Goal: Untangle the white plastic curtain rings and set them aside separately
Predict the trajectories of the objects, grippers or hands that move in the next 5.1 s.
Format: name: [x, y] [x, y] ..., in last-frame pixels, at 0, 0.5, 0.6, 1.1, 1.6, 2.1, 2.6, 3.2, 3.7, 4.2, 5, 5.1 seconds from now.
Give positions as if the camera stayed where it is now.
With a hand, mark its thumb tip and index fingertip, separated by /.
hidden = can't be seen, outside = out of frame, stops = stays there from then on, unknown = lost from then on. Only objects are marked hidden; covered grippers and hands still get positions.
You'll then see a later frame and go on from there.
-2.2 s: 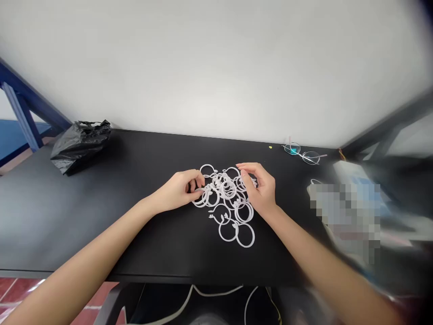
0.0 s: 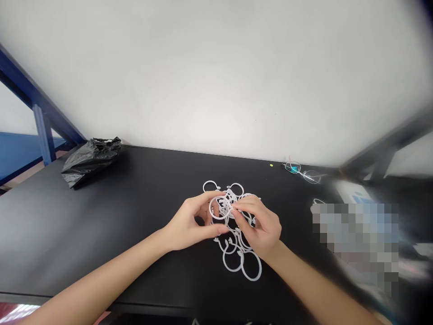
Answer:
white plastic curtain ring: [219, 207] [214, 207] [212, 207] [211, 208] [211, 208] [188, 178] [171, 180] stops
white plastic curtain ring: hidden hidden hidden hidden hidden [208, 202] [208, 202] [208, 202] [209, 205] [214, 209] [215, 212] [215, 212]
left hand: [226, 224]/[228, 196] [221, 216]/[221, 196] [219, 218]/[221, 196] [217, 220]/[220, 196] [216, 219]/[219, 198] [196, 183]/[190, 171] [176, 181]/[169, 180] [213, 211]/[211, 202] [213, 212]/[208, 213] [213, 207]/[215, 205] [220, 223]/[223, 198] [220, 222]/[224, 197]
right hand: [235, 211]/[232, 210] [236, 211]/[229, 208] [236, 213]/[229, 208] [234, 216]/[228, 209] [236, 216]/[228, 209] [240, 208]/[241, 195] [245, 203]/[240, 189] [243, 203]/[235, 197] [243, 204]/[234, 200] [233, 210]/[224, 202] [228, 216]/[228, 219] [229, 214]/[228, 218]

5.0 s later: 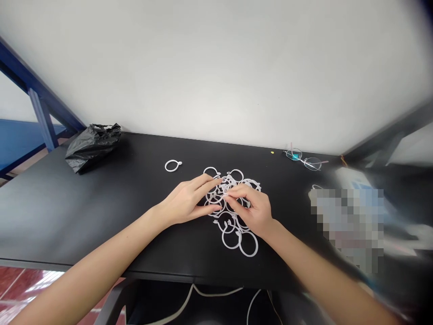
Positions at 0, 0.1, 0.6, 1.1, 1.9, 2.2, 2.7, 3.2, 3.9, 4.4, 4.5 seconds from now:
white plastic curtain ring: [214, 193] [215, 193] [214, 188] [214, 192] [209, 207] [208, 209] [188, 163] [176, 168] stops
white plastic curtain ring: hidden hidden hidden hidden hidden hidden [209, 186] [209, 186] [209, 186] [203, 194] [210, 207]
left hand: [219, 205]/[223, 182] [220, 204]/[223, 181] [222, 201]/[220, 183] [220, 205]/[220, 182] [220, 222]/[218, 191] [218, 221]/[218, 195] [196, 169]/[191, 158] [183, 171]/[178, 165] [202, 191]/[208, 191] [197, 188]/[195, 197] [204, 197]/[201, 205]
right hand: [227, 198]/[227, 200] [228, 196]/[227, 199] [228, 195]/[227, 196] [230, 199]/[226, 201] [228, 211]/[226, 208] [228, 212]/[224, 213] [239, 185]/[243, 171] [242, 186]/[238, 181] [242, 188]/[236, 184] [226, 202]/[223, 184] [216, 219]/[213, 199]

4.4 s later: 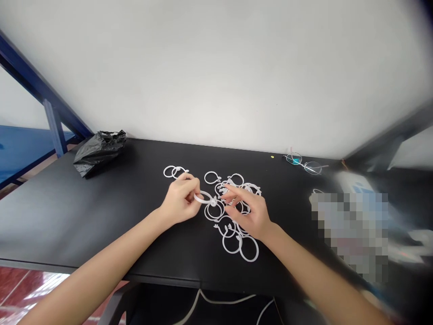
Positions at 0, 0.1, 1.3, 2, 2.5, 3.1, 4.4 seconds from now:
white plastic curtain ring: [204, 198] [210, 210] [205, 217] [212, 204] [182, 174] [185, 184] [185, 184]
white plastic curtain ring: [211, 178] [211, 178] [211, 178] [211, 178] [211, 178] [211, 178] [208, 201]
left hand: [198, 192]/[196, 200] [204, 201]/[202, 209] [211, 215]/[212, 204] [222, 215]/[216, 197] [188, 176]/[187, 167] [211, 194]/[215, 185] [220, 211]/[216, 195]
right hand: [226, 206]/[223, 188] [216, 222]/[213, 202] [221, 217]/[216, 216] [226, 205]/[220, 203] [231, 198]/[223, 194] [231, 199]/[223, 196] [224, 208]/[219, 205]

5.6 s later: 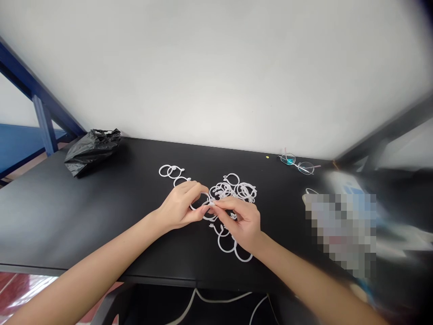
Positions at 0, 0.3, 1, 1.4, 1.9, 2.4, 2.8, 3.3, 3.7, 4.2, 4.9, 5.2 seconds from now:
white plastic curtain ring: [200, 201] [203, 202] [198, 186] [199, 186] [186, 173] [179, 175] stops
white plastic curtain ring: hidden hidden [209, 209] [209, 209] [209, 209] [209, 209] [209, 209] [208, 208] [207, 204] [208, 201] [206, 197] [204, 203]
left hand: [210, 206]/[208, 198] [213, 213]/[212, 194] [210, 197]/[205, 178] [209, 194]/[203, 179] [193, 175]/[187, 170] [187, 177]/[186, 166] [201, 189]/[210, 182] [206, 199]/[211, 200] [210, 194]/[212, 193] [211, 198]/[216, 198] [210, 198]/[218, 189] [210, 202]/[210, 201]
right hand: [216, 208]/[211, 207] [215, 209]/[212, 205] [232, 198]/[223, 201] [241, 212]/[247, 228] [245, 211]/[251, 231] [244, 206]/[248, 224] [246, 205]/[248, 223] [245, 204]/[249, 222] [238, 200]/[231, 210] [222, 200]/[213, 193] [220, 201]/[215, 202] [215, 207]/[210, 207]

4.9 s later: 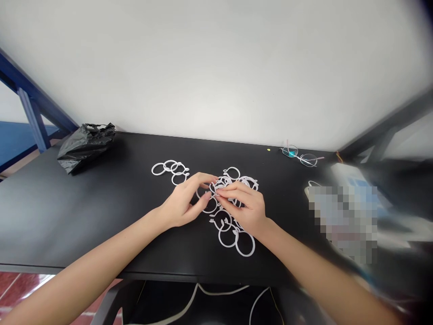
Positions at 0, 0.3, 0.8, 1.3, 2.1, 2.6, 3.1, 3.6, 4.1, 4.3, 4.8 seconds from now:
white plastic curtain ring: [206, 191] [203, 198] [204, 200] [204, 200] [179, 172] [178, 172] stops
white plastic curtain ring: hidden hidden hidden hidden hidden hidden hidden [234, 245] [234, 245] [235, 230] [228, 203]
pile of white curtain rings: [230, 200] [230, 200] [230, 200] [230, 200] [230, 200] [232, 197] [231, 198] [228, 194] [226, 192] [227, 191] [227, 184]
left hand: [210, 192]/[218, 183] [210, 196]/[210, 196] [210, 194]/[209, 198] [211, 194]/[209, 198] [190, 172]/[186, 170] [191, 170]/[186, 168] [228, 239]/[230, 184] [223, 203]/[223, 176] [235, 269]/[237, 237] [234, 243]/[231, 235] [226, 212]/[230, 213]
right hand: [220, 195]/[215, 197] [215, 201]/[209, 202] [216, 200]/[211, 203] [216, 201]/[212, 204] [223, 190]/[216, 192] [232, 180]/[227, 177] [225, 183]/[226, 170] [243, 170]/[232, 166] [256, 163]/[245, 166] [253, 164]/[245, 166] [249, 171]/[241, 169]

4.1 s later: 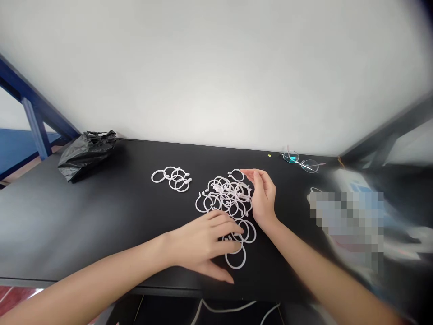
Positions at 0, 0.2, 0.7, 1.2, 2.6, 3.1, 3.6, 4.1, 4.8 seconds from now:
white plastic curtain ring: [235, 256] [236, 240] [228, 211] [215, 195] [216, 188] [212, 197] [214, 195] [212, 196] [178, 174]
left hand: [236, 282]/[237, 247] [235, 253]/[232, 245] [226, 221]/[231, 222] [217, 200]/[219, 202] [211, 191]/[215, 187] [215, 203]/[211, 187] [217, 202]/[221, 183] [217, 197]/[221, 188] [186, 174]/[183, 167]
right hand: [256, 171]/[245, 173] [253, 172]/[245, 173] [249, 179]/[242, 177] [243, 182]/[236, 181] [228, 197]/[222, 197] [227, 197]/[224, 191] [227, 198]/[224, 196] [226, 196]/[223, 197] [238, 184]/[236, 181]

